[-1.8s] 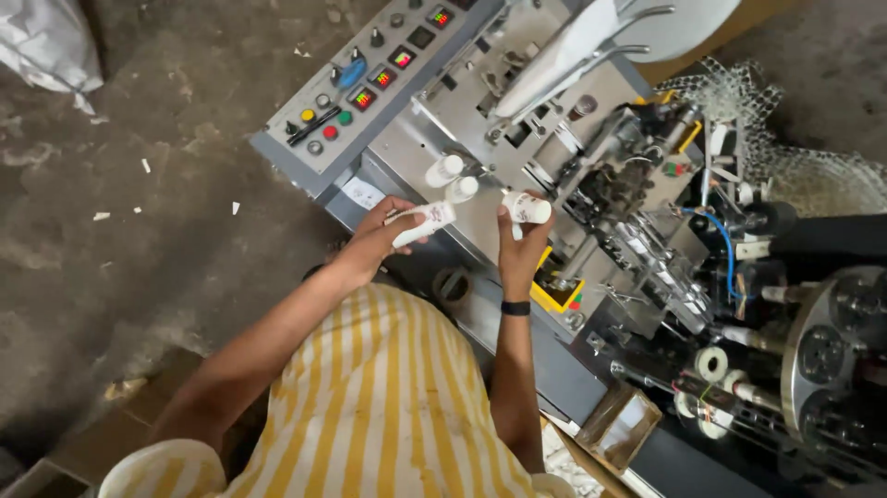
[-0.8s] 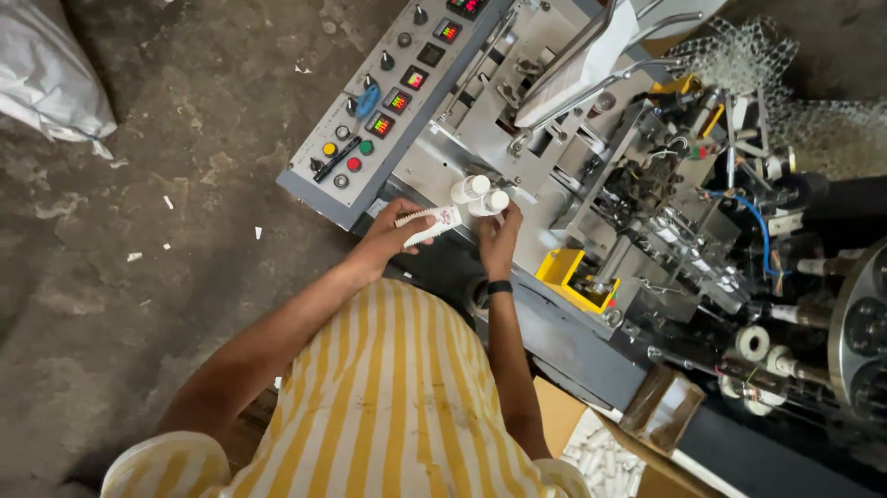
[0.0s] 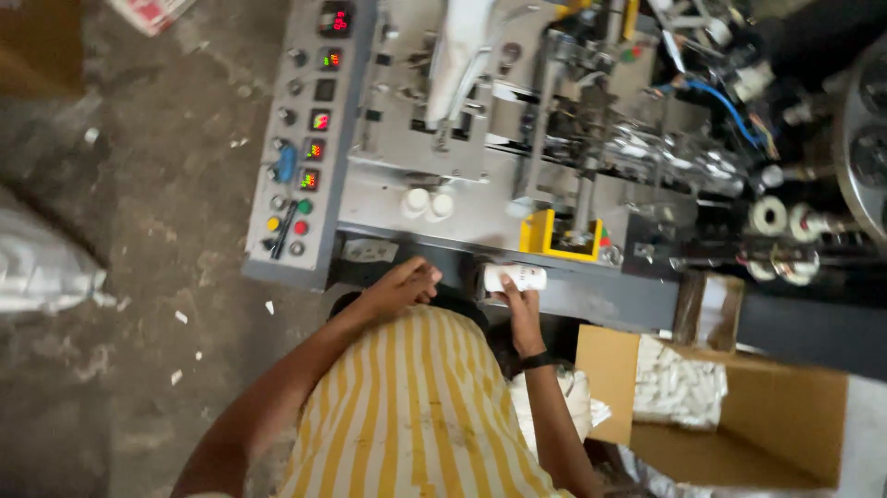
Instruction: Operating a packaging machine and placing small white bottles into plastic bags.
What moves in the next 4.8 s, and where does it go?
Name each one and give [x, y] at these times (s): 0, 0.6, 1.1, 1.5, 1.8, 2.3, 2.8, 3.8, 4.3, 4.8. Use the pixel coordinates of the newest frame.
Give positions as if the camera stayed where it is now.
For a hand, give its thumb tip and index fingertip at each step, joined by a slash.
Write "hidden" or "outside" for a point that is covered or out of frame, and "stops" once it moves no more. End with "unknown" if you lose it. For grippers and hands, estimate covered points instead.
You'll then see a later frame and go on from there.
stack of white paper cups: [514, 278] [546, 277] [550, 262] stops
clear plastic bag: hidden hidden hidden hidden hidden hidden [690, 297] [497, 217] [453, 225] [471, 248]
left hand: [437, 277]/[437, 278] [496, 290]/[492, 292] [504, 288]/[498, 291] [515, 293]/[510, 294] [508, 299]/[500, 296] [483, 292]/[477, 292] [494, 303]/[487, 302] [489, 210]/[501, 214] [429, 213]/[452, 210] [467, 238]/[476, 230]
right hand: [505, 281]/[502, 270] [526, 273]/[549, 270] [650, 291]/[675, 297] [661, 286]/[676, 289] [673, 280]/[684, 282] [687, 279]/[687, 285] [687, 289]/[690, 290] [513, 234]/[540, 209] [497, 233]/[494, 240] [484, 223]/[485, 222]

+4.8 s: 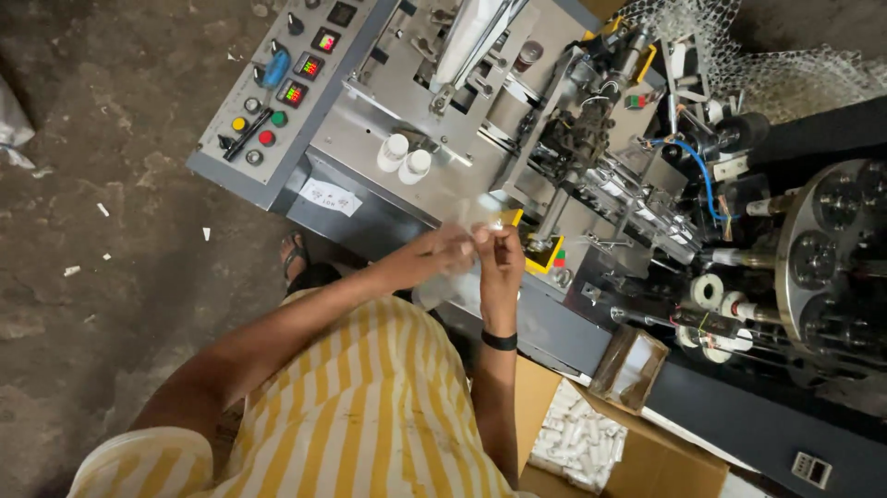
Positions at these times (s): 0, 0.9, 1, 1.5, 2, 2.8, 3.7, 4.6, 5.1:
stack of white paper cups: [414, 166] [414, 166] [414, 166] [414, 166] [414, 166] [414, 166] [414, 166] [420, 182] [433, 219]
clear plastic bag: [457, 256] [449, 256] [449, 257] [446, 261] [451, 246] [322, 152] [402, 240] [422, 185] [414, 260]
left hand: [457, 246]/[466, 241] [441, 241]/[436, 228] [438, 240]/[435, 224] [441, 235]/[440, 229] [452, 248]/[439, 241] [286, 151]/[293, 149] [413, 278]/[411, 275] [395, 218]/[404, 204] [409, 256]/[415, 234]
right hand: [479, 236]/[479, 236] [466, 240]/[465, 236] [466, 240]/[467, 239] [460, 247]/[460, 239] [447, 242]/[450, 230] [470, 252]/[474, 262] [429, 274]/[414, 275] [445, 198]/[433, 184] [396, 267]/[399, 259]

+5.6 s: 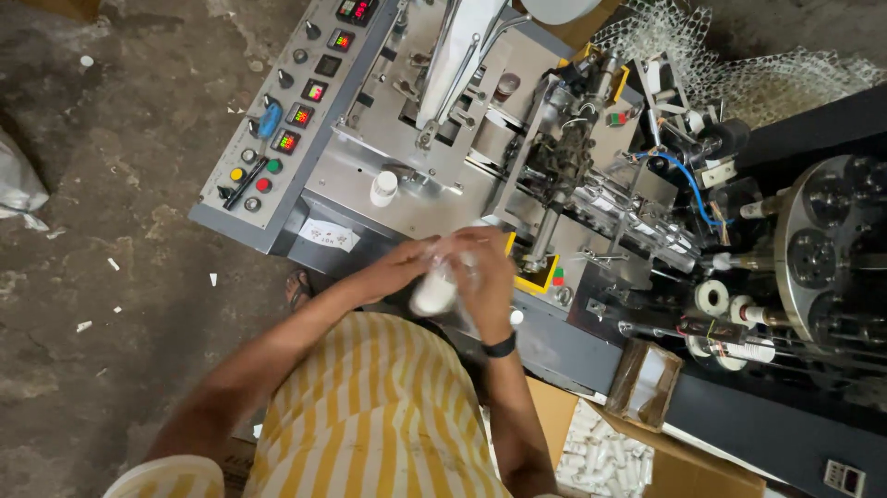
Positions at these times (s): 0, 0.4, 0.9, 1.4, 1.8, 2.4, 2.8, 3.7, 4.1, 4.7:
stack of white paper cups: [435, 290] [407, 298] [469, 309] [705, 472] hidden hidden hidden hidden hidden hidden
clear plastic bag: [442, 279] [412, 296] [464, 308] [705, 472] hidden hidden hidden hidden hidden hidden
clear plastic bag: hidden hidden hidden hidden [579, 352] [566, 339] [533, 346] [461, 333] [450, 324] [455, 321]
left hand: [435, 261]/[452, 246] [444, 267]/[451, 260] [468, 282]/[465, 278] [494, 340]/[488, 336] [562, 340]/[555, 343] [557, 327]/[542, 334] [544, 333]/[530, 337] [473, 327]/[456, 331] [461, 312]/[444, 318] [465, 312]/[448, 315]
right hand: [445, 259]/[447, 250] [448, 271]/[442, 265] [454, 313]/[472, 268] [599, 396]/[615, 378] [593, 372]/[613, 343] [735, 331]/[748, 320] outside [513, 330]/[532, 311] [530, 335]/[541, 322] [500, 311]/[521, 305]

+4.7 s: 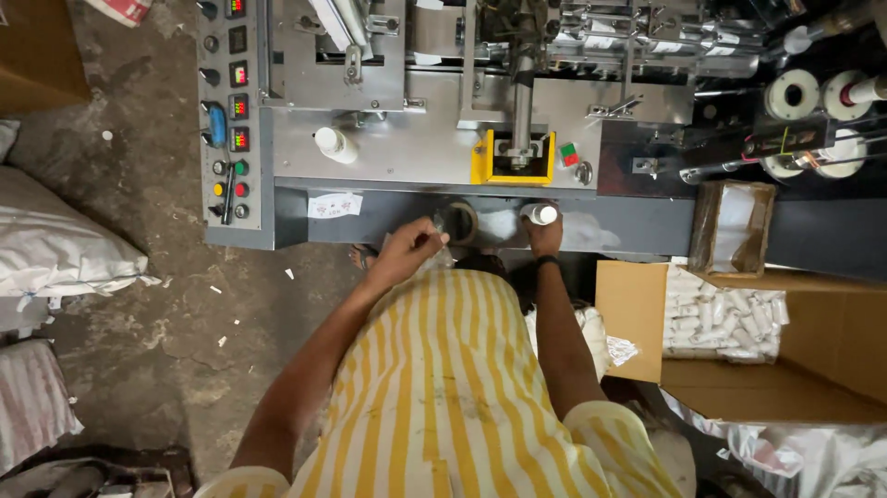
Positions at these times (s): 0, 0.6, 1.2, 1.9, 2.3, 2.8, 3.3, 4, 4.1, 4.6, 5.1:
stack of white paper cups: [541, 214] [522, 236] [431, 160] [397, 132] [375, 153] [375, 153] [375, 153] [375, 153] [375, 153] [375, 153] [410, 171]
short stack of white paper cups: hidden hidden hidden hidden [397, 123] [399, 119] [453, 134] [460, 143] stops
clear plastic bag: [438, 249] [429, 251] [433, 248] [423, 242] [421, 241] [425, 243] [400, 229] [363, 184] [400, 226] [391, 142] [414, 171]
left hand: [444, 237]/[430, 245] [436, 232]/[420, 241] [440, 236]/[426, 237] [426, 222]/[414, 227] [424, 223]/[412, 228] [427, 224]/[415, 229] [392, 207]/[395, 211] [377, 209]/[375, 207] [391, 220]/[396, 221] [391, 192]/[386, 176] [412, 223]/[405, 190]
right hand: [522, 215]/[545, 200] [504, 239]/[515, 220] [415, 178]/[425, 147] [390, 153]/[396, 105] [383, 149]/[384, 108] [383, 144]/[386, 101] [440, 149]/[455, 116] [403, 210]/[407, 218] [404, 226]/[407, 231] [407, 137]/[397, 124] [425, 188]/[426, 174]

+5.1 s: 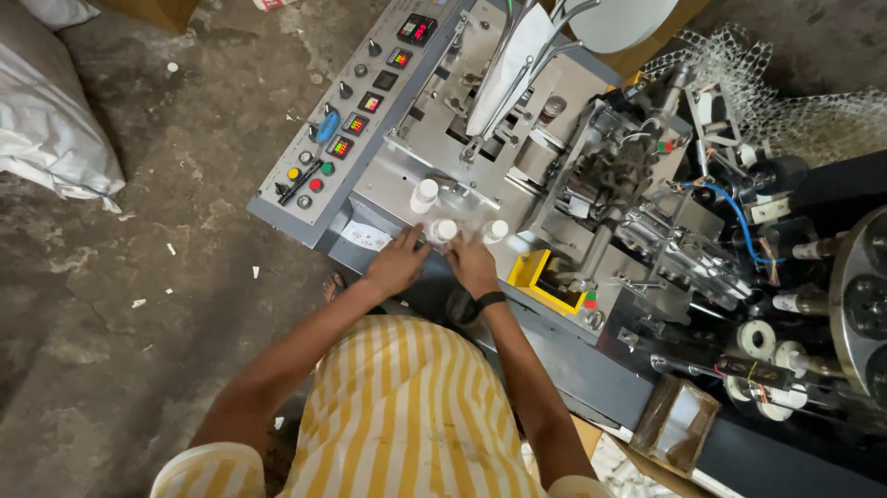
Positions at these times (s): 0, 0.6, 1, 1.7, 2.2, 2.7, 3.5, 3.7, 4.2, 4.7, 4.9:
stack of white paper cups: [442, 231] [406, 282] [472, 298] [445, 285] [475, 297] [584, 447] hidden hidden hidden hidden hidden
clear plastic bag: [443, 232] [405, 282] [469, 297] [446, 277] [475, 291] [582, 447] hidden hidden hidden hidden hidden
left hand: [419, 272]/[429, 243] [405, 290]/[406, 267] [414, 286]/[424, 270] [464, 262]/[456, 221] [470, 266]/[473, 261] [498, 314]/[499, 307] [478, 354]/[463, 354] [482, 358]/[468, 358] [465, 386]/[452, 383] [428, 342]/[414, 334] [400, 317]/[381, 308]
right hand: [446, 250]/[452, 239] [410, 294]/[415, 290] [387, 305]/[392, 296] [468, 251]/[462, 253] [470, 280]/[493, 245] [543, 409]/[541, 414] [481, 363]/[481, 365] [488, 361]/[492, 359] unknown

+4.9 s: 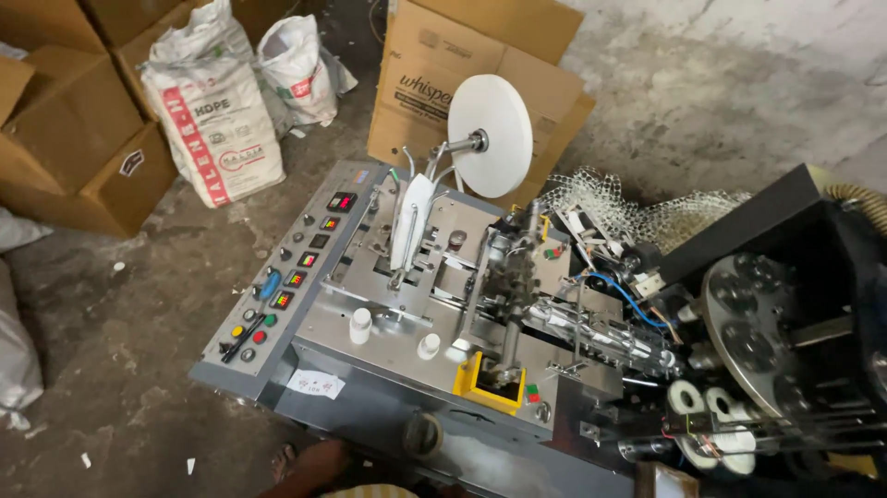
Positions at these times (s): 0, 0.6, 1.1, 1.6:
stack of white paper cups: [360, 325] [360, 325] [381, 333] [430, 390]
short stack of white paper cups: [428, 346] [428, 346] [421, 351] [507, 440]
left hand: [358, 453]/[337, 449] [353, 339]/[332, 317] [385, 346]/[377, 315] [427, 416]/[431, 386]
right hand: [449, 454]/[443, 451] [455, 433]/[453, 429] [416, 358]/[426, 334] [500, 447]/[517, 434]

